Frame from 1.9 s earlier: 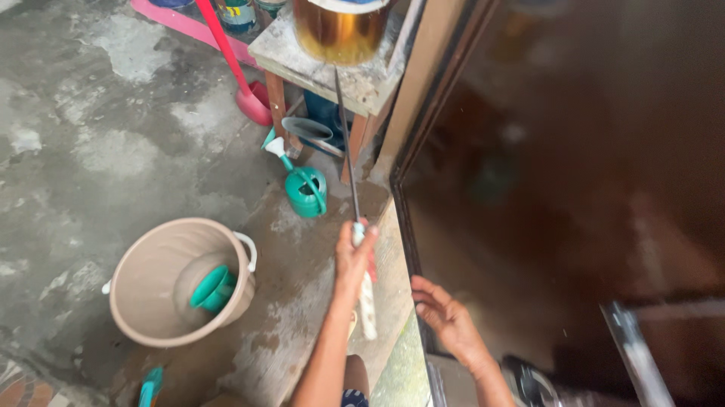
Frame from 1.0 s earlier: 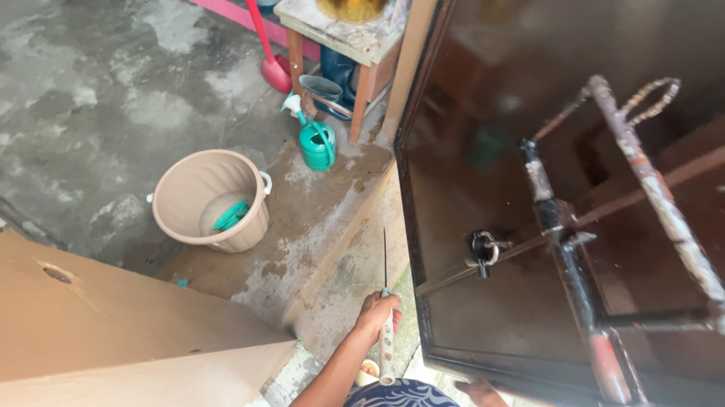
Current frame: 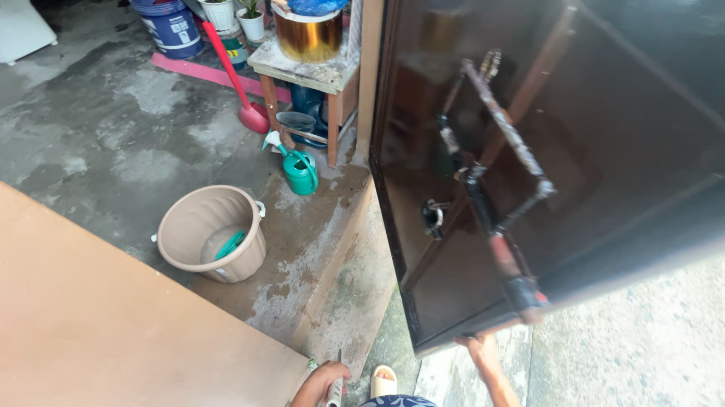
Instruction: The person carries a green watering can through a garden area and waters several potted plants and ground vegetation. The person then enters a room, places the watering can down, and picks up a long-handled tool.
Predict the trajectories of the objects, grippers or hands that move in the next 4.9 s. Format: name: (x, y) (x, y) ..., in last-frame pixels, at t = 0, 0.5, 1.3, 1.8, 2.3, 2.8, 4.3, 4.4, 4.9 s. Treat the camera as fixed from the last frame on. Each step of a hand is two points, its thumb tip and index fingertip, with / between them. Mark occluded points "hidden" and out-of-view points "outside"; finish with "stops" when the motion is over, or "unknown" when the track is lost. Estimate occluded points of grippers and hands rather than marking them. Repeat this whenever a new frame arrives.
long knife with white handle: (338, 375) (340, 406) outside (316, 402) (321, 365) (351, 335) (432, 279) (445, 272) (490, 244)
dark brown metal door: (515, 158) (459, 149) (286, 156) (236, 146) (209, 145) (234, 152) (402, 158) stops
left hand: (353, 375)/(350, 375) outside outside (334, 387)/(330, 395) (333, 354)/(330, 359) (361, 326)/(359, 335) (439, 289)/(440, 288) (453, 281)/(455, 279) (496, 248)/(494, 251)
right hand: (454, 338)/(461, 329) (391, 350)/(396, 331) (310, 340)/(327, 294) (280, 331)/(289, 286) (269, 321)/(275, 289) (265, 324)/(262, 289) (424, 258)/(422, 269) (435, 253)/(433, 265) (488, 228)/(477, 237)

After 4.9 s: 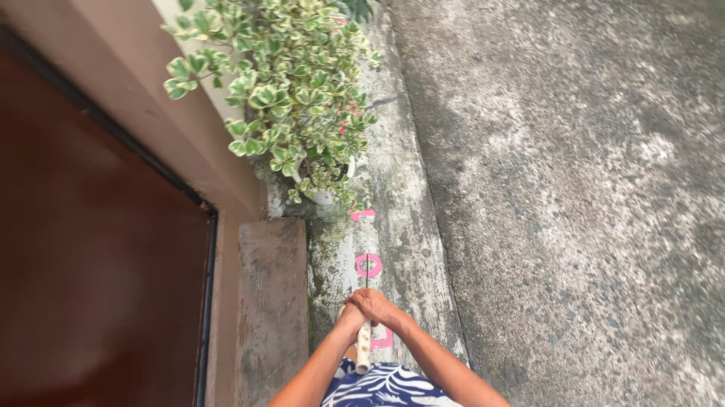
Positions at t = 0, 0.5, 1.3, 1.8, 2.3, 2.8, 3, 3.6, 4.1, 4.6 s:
long knife with white handle: (366, 303) (381, 241) (452, 175) (436, 146) (407, 100) (400, 71) (396, 73) (358, 88) (362, 86) (368, 86)
left hand: (375, 297)/(376, 299) (389, 238)/(390, 241) (447, 176)/(452, 179) (431, 150)/(435, 153) (405, 110)/(401, 110) (401, 78)/(398, 81) (397, 81)/(396, 83) (354, 89)/(363, 85) (360, 85)/(366, 85) (368, 85)/(374, 85)
right hand: (353, 297)/(348, 306) (371, 229)/(364, 239) (453, 161)/(444, 170) (437, 132)/(429, 142) (421, 79)/(410, 83) (416, 61)/(402, 61) (412, 62)/(398, 64) (388, 66)/(377, 68) (377, 68)/(366, 72) (376, 76)/(366, 79)

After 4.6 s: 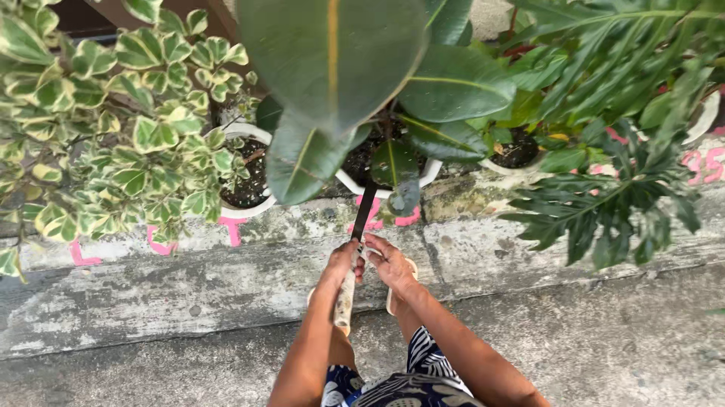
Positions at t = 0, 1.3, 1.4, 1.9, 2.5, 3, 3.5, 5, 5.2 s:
long knife with white handle: (356, 240) (353, 198) (356, 202) (353, 210) (357, 231) (368, 227) (384, 227) (390, 236) (360, 246)
left hand: (354, 240)/(361, 249) (356, 192)/(358, 197) (362, 193)/(357, 195) (355, 208)/(361, 218) (358, 228)/(361, 233) (374, 224)/(376, 229) (382, 220)/(387, 226) (396, 235)/(394, 238) (368, 245)/(367, 250)
right hand: (368, 255)/(364, 236) (372, 252)/(365, 228) (370, 256)/(364, 231) (379, 281)/(375, 256) (389, 265)/(383, 246) (398, 274)/(392, 254) (417, 258)/(413, 244) (411, 277)/(408, 264) (408, 269)/(405, 256)

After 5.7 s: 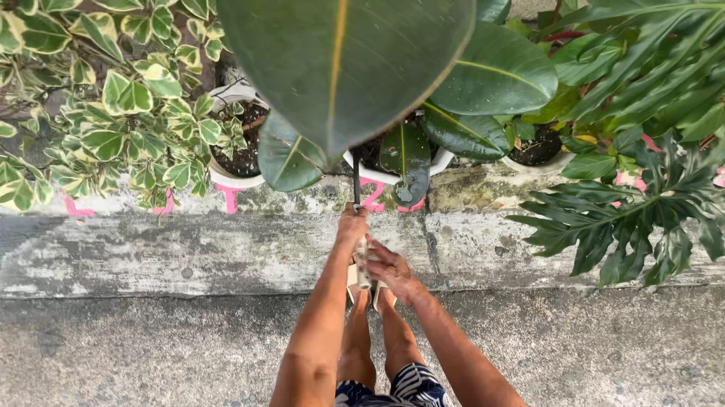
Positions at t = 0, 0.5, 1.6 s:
long knife with white handle: (357, 208) (335, 209) (354, 179)
left hand: (368, 205)/(361, 205) (343, 212)/(333, 203) (364, 166)/(357, 166)
right hand: (367, 264)/(371, 240) (354, 277)/(346, 261) (374, 273)/(368, 252)

